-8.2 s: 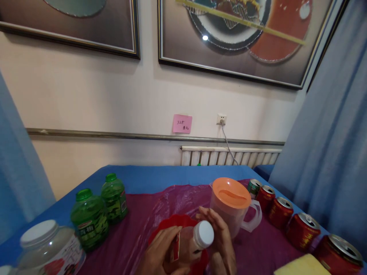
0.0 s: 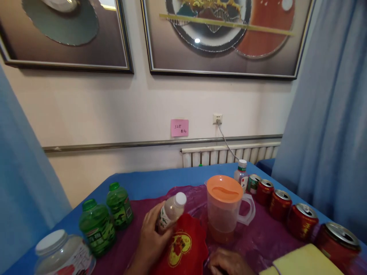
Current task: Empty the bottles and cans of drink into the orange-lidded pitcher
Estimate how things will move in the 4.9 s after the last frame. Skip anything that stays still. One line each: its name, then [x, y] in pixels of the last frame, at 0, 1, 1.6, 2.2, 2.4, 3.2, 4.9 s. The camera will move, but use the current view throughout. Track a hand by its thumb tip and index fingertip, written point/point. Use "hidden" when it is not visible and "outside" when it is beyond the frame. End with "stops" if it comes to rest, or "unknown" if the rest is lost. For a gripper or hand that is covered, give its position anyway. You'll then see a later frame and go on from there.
clear bottle with white leaf-print label: [170, 213] [189, 232] [189, 235] [192, 236] [195, 241] [184, 225] [184, 226]
white bottle cap: [181, 199] [211, 238] [213, 243] [215, 247] [220, 254] [231, 263] outside
left hand: [171, 223]/[166, 205] [174, 237]/[184, 218] [175, 241]/[186, 220] [176, 243]/[189, 221] [176, 247]/[192, 224] [183, 238]/[179, 214] [184, 245]/[180, 217]
right hand: [211, 267]/[209, 274] [210, 248]/[208, 236] [218, 253]/[211, 233] [221, 255]/[214, 237] [227, 258]/[217, 244] [235, 273]/[228, 254] [239, 174]/[247, 186]

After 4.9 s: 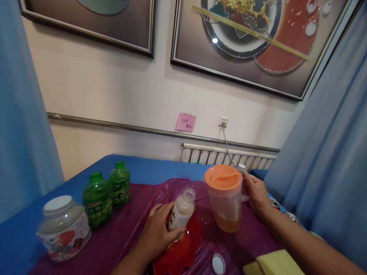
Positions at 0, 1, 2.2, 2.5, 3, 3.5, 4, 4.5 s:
clear bottle with white leaf-print label: [181, 212] [184, 217] [184, 220] stops
orange-lidded pitcher: [225, 197] [226, 190] stops
left hand: [180, 229]/[178, 205] [183, 239]/[182, 210] [183, 242]/[183, 213] [182, 243]/[184, 214] stops
right hand: [243, 173]/[246, 186] [224, 163]/[242, 168] [222, 165]/[240, 170] stops

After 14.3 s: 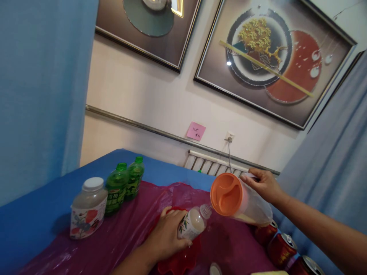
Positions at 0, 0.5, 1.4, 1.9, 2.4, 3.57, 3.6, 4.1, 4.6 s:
clear bottle with white leaf-print label: [192, 224] [192, 224] [192, 224] [192, 224] [193, 224] [192, 222] [192, 221] [189, 216] [188, 212]
orange-lidded pitcher: [241, 200] [241, 201] [241, 201] [241, 201] [241, 201] [237, 204] [237, 204] [233, 200] [222, 207]
right hand: [240, 177]/[255, 185] [240, 178]/[256, 186] [240, 178]/[256, 184] [240, 177]/[256, 185] [240, 178]/[257, 185] [240, 180]/[255, 190] [240, 180]/[254, 190] [248, 173]/[255, 187] [246, 186]/[247, 204]

